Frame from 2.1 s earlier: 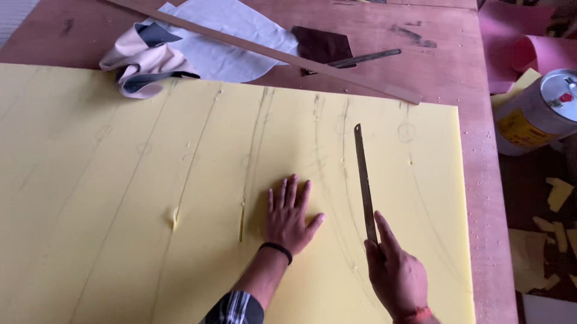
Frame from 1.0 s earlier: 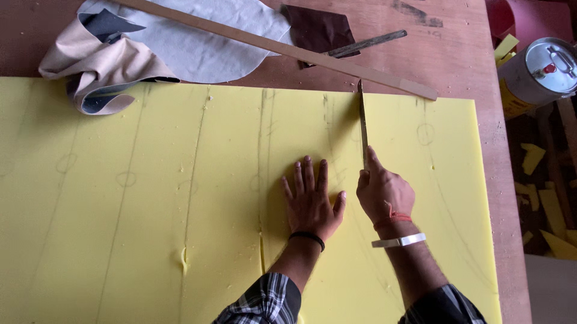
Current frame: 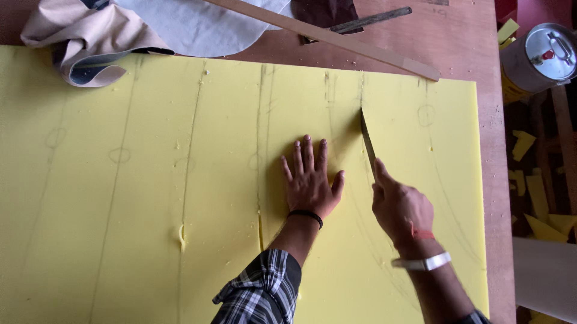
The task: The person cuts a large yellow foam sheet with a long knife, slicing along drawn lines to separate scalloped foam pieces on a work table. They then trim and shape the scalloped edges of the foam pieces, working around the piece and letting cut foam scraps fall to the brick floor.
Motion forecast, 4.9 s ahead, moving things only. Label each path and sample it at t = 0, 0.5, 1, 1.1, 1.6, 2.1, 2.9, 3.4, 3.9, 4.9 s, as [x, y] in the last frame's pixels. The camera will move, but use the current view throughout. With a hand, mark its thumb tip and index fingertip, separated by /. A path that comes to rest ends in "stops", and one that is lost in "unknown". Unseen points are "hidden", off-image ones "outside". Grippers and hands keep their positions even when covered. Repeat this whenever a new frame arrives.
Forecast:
long metal hacksaw-blade knife: [371, 153] [376, 189] [390, 233] [392, 239] [412, 276] [429, 310] outside outside outside outside
left hand: [340, 173]/[320, 139] [339, 171]/[320, 137] [336, 170]/[317, 136] [335, 169]/[316, 137] [334, 168]/[316, 136] [333, 173]/[319, 144] [357, 239]/[341, 211] [357, 246]/[341, 219] [361, 252]/[345, 228] [351, 252]/[335, 229]
right hand: [374, 187]/[374, 161] [382, 223]/[380, 197] [387, 255]/[385, 225] [391, 256]/[388, 228] [404, 288]/[398, 252] [422, 308]/[413, 278] outside/[438, 296] outside/[454, 306] outside/[462, 311] outside/[487, 316]

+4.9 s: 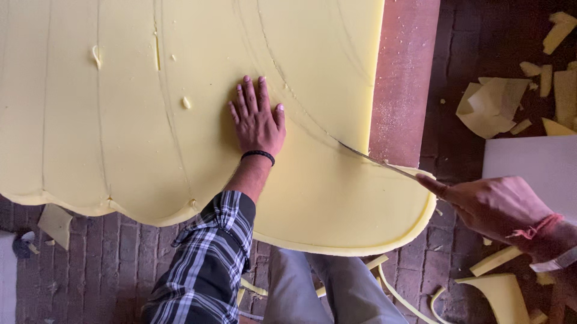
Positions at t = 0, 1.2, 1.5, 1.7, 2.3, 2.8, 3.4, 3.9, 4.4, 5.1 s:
long metal hacksaw-blade knife: [386, 166] [452, 195] [443, 160] [353, 66] [331, 24] stops
left hand: [279, 106]/[258, 77] [279, 116]/[258, 86] [283, 118]/[262, 88] [284, 115]/[262, 84] [241, 21]/outside [245, 38]/[224, 1] [250, 48]/[231, 11] [248, 46]/[231, 8] [241, 34]/outside [273, 76]/[245, 41]
right hand: [449, 197]/[417, 171] [503, 228]/[470, 211] [475, 219]/[473, 198] [370, 134]/[374, 120] [268, 49]/[283, 27] outside outside [250, 10]/[273, 24] [264, 89]/[285, 100] [296, 141]/[312, 141]

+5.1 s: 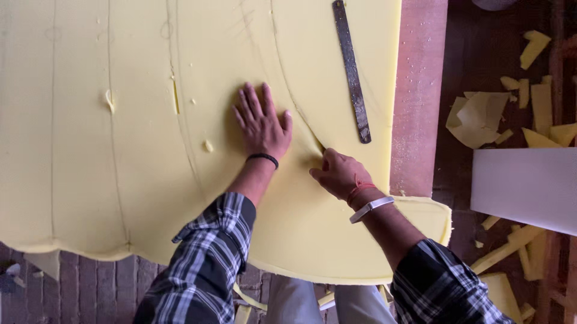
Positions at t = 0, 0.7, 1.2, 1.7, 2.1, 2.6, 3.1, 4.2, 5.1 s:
left hand: [287, 109]/[260, 78] [287, 115]/[265, 85] [294, 123]/[271, 94] [272, 92]/[259, 62] [275, 108]/[266, 78] [276, 112]/[268, 83] [267, 103]/[260, 75] [254, 84]/[247, 55] [258, 85]/[249, 53]
right hand: [313, 172]/[327, 170] [377, 205]/[391, 206] [404, 169]/[410, 159] [297, 111]/[306, 102] outside outside/[273, 4] [266, 84]/[291, 86] [405, 211]/[423, 211] [369, 189]/[388, 165]

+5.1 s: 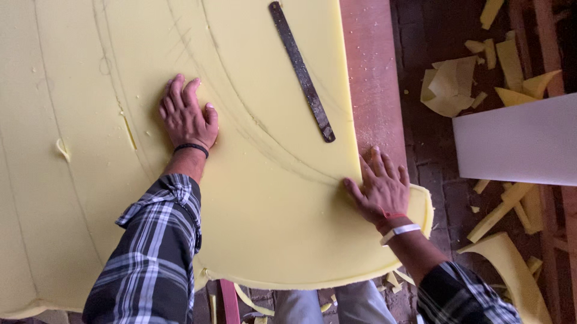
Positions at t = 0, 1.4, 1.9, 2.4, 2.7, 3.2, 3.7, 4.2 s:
long metal hacksaw-blade knife: [302, 72] [302, 72] [302, 72] [302, 72] [302, 72] [277, 48] [254, 222] [241, 234]
left hand: [212, 100]/[195, 70] [384, 150]/[419, 144] [323, 213]/[334, 202] [284, 223]/[294, 212] [256, 229]/[262, 222] [237, 238]/[232, 241] [249, 243]/[227, 248] [238, 250]/[224, 245]
right hand: [347, 181]/[361, 153] [435, 258]/[431, 176] [382, 224]/[410, 178] [390, 220]/[388, 209] [317, 158]/[327, 129] [293, 100]/[306, 90] [311, 218]/[303, 208] [298, 224]/[284, 212]

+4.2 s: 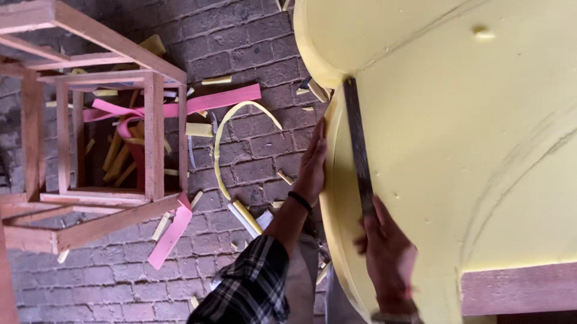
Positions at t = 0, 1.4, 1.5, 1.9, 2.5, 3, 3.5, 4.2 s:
long metal hacksaw-blade knife: [361, 155] [349, 140] [352, 136] [346, 154] [360, 218] [352, 200] [352, 206] [393, 258]
left hand: [321, 142]/[320, 122] [328, 138]/[327, 115] [327, 146]/[324, 123] [324, 162]/[321, 139] [325, 187]/[319, 163] [325, 202]/[319, 178] [335, 223]/[325, 199] [340, 239]/[328, 215]
right hand: [366, 217]/[374, 197] [358, 214]/[364, 189] [361, 211]/[368, 188] [368, 233]/[367, 205] [375, 270]/[378, 243] [378, 264]/[378, 241] [390, 278]/[387, 253] [429, 312]/[422, 280]

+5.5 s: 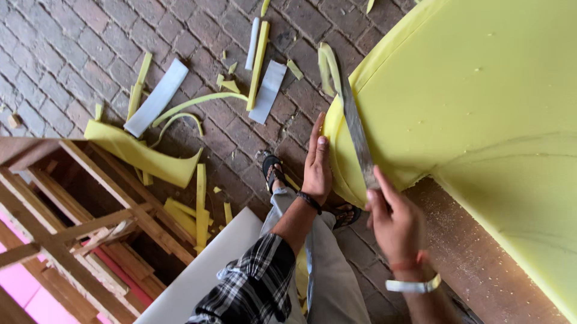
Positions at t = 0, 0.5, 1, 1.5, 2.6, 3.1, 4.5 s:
long metal hacksaw-blade knife: [359, 140] [361, 158] [359, 178] [349, 166] [376, 226] [398, 183] outside
thin yellow foam strip: [328, 61] [328, 61] [328, 61] [328, 61] [274, 148] [229, 160] outside
left hand: [322, 137]/[321, 116] [324, 138]/[324, 117] [320, 136]/[321, 116] [313, 147]/[318, 130] [257, 133]/[271, 122] [267, 140]/[279, 137] outside
right hand: [372, 205]/[380, 180] [375, 221]/[381, 194] [382, 234]/[383, 207] [380, 226]/[380, 203] [413, 266]/[409, 244] [439, 262]/[443, 230] [551, 267]/outside

